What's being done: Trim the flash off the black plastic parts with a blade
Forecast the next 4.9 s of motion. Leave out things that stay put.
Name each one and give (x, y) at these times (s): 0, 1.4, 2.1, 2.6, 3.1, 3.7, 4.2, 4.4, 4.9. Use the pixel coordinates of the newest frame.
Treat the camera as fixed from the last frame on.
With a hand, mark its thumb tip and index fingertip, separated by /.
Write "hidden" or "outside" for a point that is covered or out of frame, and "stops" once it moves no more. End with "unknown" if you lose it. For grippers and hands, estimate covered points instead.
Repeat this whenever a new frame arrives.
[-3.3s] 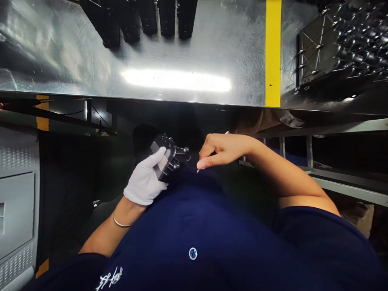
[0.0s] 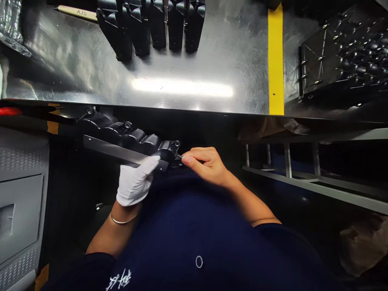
black plastic housing: (129, 143) (139, 148) (164, 154) (168, 156) (173, 156) (175, 160) (181, 182) (180, 182) (181, 177)
slim trimming knife: (197, 160) (207, 154) (218, 147) (218, 148) (215, 155) (209, 154) (207, 161) (206, 147) (201, 162)
left hand: (158, 156)/(159, 151) (166, 152)/(160, 149) (174, 157)/(176, 156) (176, 157)/(179, 155) (176, 155)/(181, 156) (168, 144)/(166, 158) (186, 163)/(175, 175) (182, 160)/(173, 172) (177, 155)/(172, 167)
right hand: (181, 159)/(181, 167) (187, 152)/(190, 159) (188, 182)/(202, 162) (190, 183)/(207, 166) (192, 181)/(184, 166) (188, 157)/(184, 148) (189, 161)/(188, 164) (195, 147)/(191, 149) (190, 162)/(194, 171)

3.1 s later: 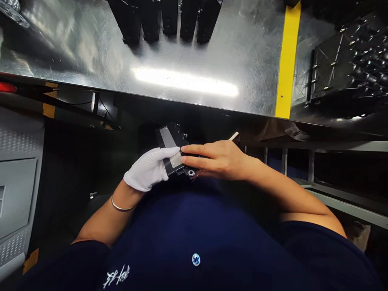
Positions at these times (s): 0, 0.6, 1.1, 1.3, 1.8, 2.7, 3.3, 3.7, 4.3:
black plastic housing: (174, 150) (176, 154) (180, 177) (180, 176) (181, 172) (176, 165) (179, 171) (179, 170) (178, 163)
slim trimming knife: (218, 152) (212, 151) (208, 158) (209, 144) (203, 158) (205, 158) (212, 172) (209, 162) (210, 158)
left hand: (178, 150)/(182, 150) (171, 137)/(167, 151) (187, 158)/(175, 169) (184, 154)/(173, 166) (179, 149)/(172, 161) (176, 141)/(162, 158) (179, 148)/(167, 161) (179, 150)/(169, 161) (178, 139)/(159, 158)
right hand: (192, 177)/(185, 161) (190, 152)/(186, 143) (191, 157)/(189, 159) (198, 142)/(193, 144) (192, 157)/(194, 167) (195, 157)/(195, 166) (203, 170)/(204, 183) (185, 186)/(206, 175) (185, 175)/(201, 165)

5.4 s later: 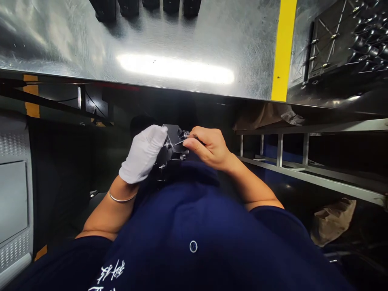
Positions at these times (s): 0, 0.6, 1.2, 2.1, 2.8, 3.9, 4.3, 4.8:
black plastic housing: (170, 150) (163, 156) (162, 155) (176, 153) (168, 130) (165, 129) (152, 130) (154, 135)
slim trimming knife: (197, 139) (204, 133) (205, 138) (209, 155) (200, 131) (200, 130) (201, 136) (190, 143)
left hand: (168, 126)/(162, 143) (165, 122)/(167, 137) (165, 125)/(163, 139) (177, 136)/(167, 143) (178, 135)/(178, 132) (175, 134)/(169, 128) (160, 134)/(158, 129) (156, 141)/(152, 136)
right hand: (184, 143)/(189, 147) (190, 130)/(189, 138) (186, 136)/(187, 144) (195, 157)/(200, 169) (185, 133)/(186, 134) (189, 127)/(184, 124) (191, 132)/(178, 128) (177, 138)/(170, 141)

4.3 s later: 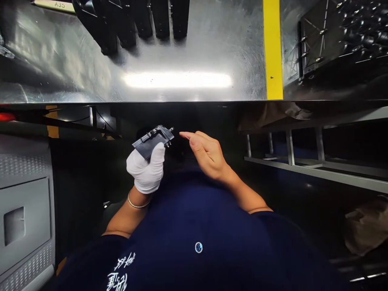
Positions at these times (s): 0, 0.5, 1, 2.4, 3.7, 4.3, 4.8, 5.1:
black plastic housing: (153, 141) (157, 145) (149, 140) (165, 167) (163, 115) outside outside outside
slim trimming knife: (199, 142) (189, 150) (211, 137) (199, 138) (196, 118) outside outside (310, 74)
black plastic housing: (318, 39) (318, 39) (318, 39) (318, 39) (318, 39) (318, 39) (330, 33) (271, 57)
left hand: (161, 145)/(160, 140) (159, 150)/(156, 146) (147, 145)/(152, 141) (148, 147)/(161, 149) (102, 71)/(133, 65) (149, 125)/(153, 124) (165, 128)/(164, 128) (200, 114)/(196, 112)
right hand: (189, 140)/(177, 137) (176, 147)/(171, 150) (202, 130)/(195, 132) (180, 142)/(176, 144) (182, 118)/(174, 95) outside (352, 21)/(353, 28) (281, 65)/(289, 65)

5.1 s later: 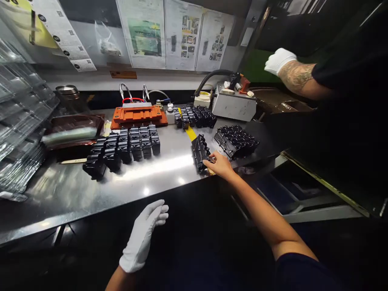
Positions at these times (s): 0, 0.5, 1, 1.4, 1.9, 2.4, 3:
slim trimming knife: (218, 162) (173, 178) (172, 175) (175, 175) (177, 183) (177, 186) (178, 190)
black plastic housing: (201, 154) (147, 208) (150, 213) (151, 210) stops
left hand: (163, 204)/(164, 200) (143, 207)/(141, 197) (142, 211)/(140, 201) stops
right hand: (204, 161)/(207, 160) (159, 175)/(159, 177) (152, 179)/(157, 180) (156, 179)/(162, 180) (156, 191)/(166, 192) (158, 191)/(166, 192) (160, 192)/(168, 195)

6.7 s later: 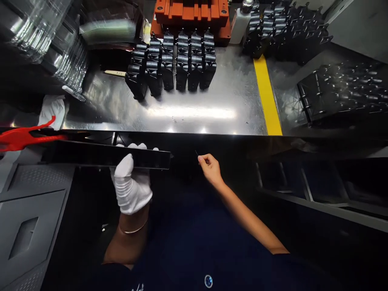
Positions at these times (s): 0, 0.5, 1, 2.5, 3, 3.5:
slim trimming knife: (203, 162) (199, 155) (201, 160) (218, 154) (225, 154) (227, 162)
black plastic housing: hidden (138, 153) (170, 162) (179, 184) (180, 166) (187, 172)
right hand: (196, 153)/(197, 159) (191, 158)/(189, 157) (188, 162)/(187, 161) (195, 151)/(196, 159) (196, 170)/(210, 164) (199, 183)/(218, 174)

